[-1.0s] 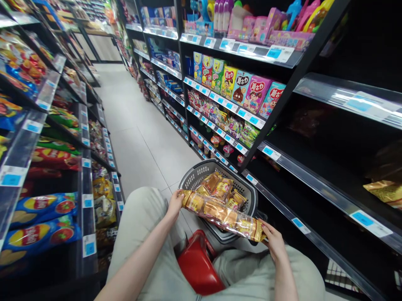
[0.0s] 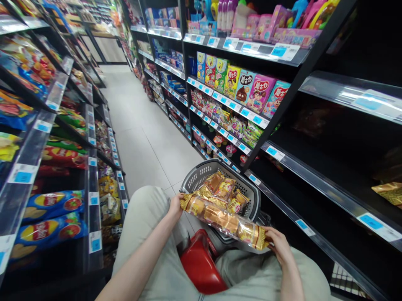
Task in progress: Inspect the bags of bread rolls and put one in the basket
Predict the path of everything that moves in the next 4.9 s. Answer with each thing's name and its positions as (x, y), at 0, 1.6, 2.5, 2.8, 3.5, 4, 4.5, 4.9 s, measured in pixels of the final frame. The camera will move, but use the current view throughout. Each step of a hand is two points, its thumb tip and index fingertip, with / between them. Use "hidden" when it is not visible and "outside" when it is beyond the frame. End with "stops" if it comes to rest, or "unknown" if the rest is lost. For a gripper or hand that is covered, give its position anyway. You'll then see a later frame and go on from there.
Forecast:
gold bag of bread rolls: (223, 222) (222, 223) (222, 223) (222, 222) (223, 220) (223, 224) (227, 213) (229, 216)
left hand: (184, 197)/(185, 194) (184, 197)/(182, 196) (183, 199)/(182, 195) (183, 200)/(183, 196) (185, 199)/(184, 195) (184, 201)/(187, 197) (187, 201)/(192, 189) (197, 202)/(198, 191)
right hand: (266, 234)/(261, 229) (265, 233)/(262, 232) (265, 234)/(261, 231) (265, 234)/(261, 232) (265, 232)/(262, 230) (267, 225)/(259, 229) (262, 224)/(265, 217) (268, 223)/(266, 217)

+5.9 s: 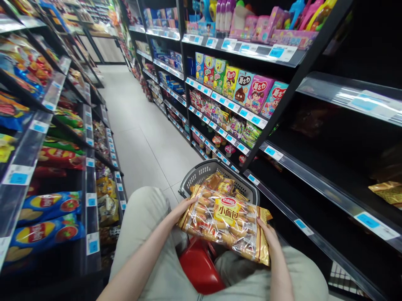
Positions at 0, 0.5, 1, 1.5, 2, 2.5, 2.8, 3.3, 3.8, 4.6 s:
gold bag of bread rolls: (225, 222) (228, 216) (229, 208) (224, 214) (224, 214) (223, 213) (223, 213) (223, 213) (221, 205) (223, 195)
left hand: (200, 198)/(200, 201) (197, 196)/(197, 192) unknown
right hand: (255, 218)/(257, 220) (260, 219)/(262, 215) (257, 230)/(262, 215) (256, 227)/(253, 221) (258, 222)/(255, 220) (259, 219)/(254, 218) (259, 220)/(254, 219) (258, 219)/(254, 219) (257, 221)/(258, 226) (245, 222)/(245, 215)

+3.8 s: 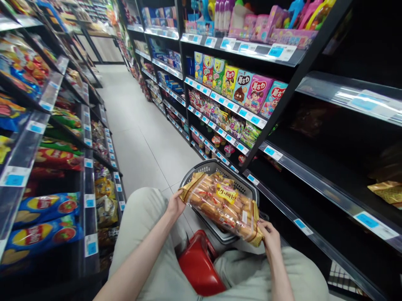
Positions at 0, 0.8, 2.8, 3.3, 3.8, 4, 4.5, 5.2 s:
gold bag of bread rolls: (221, 206) (222, 196) (226, 183) stops
gold bag of bread rolls: (388, 193) (388, 193) (301, 206) (242, 229) (234, 230) (233, 229) (234, 227) (228, 222)
right hand: (257, 222)/(258, 227) (245, 222)/(245, 215) unknown

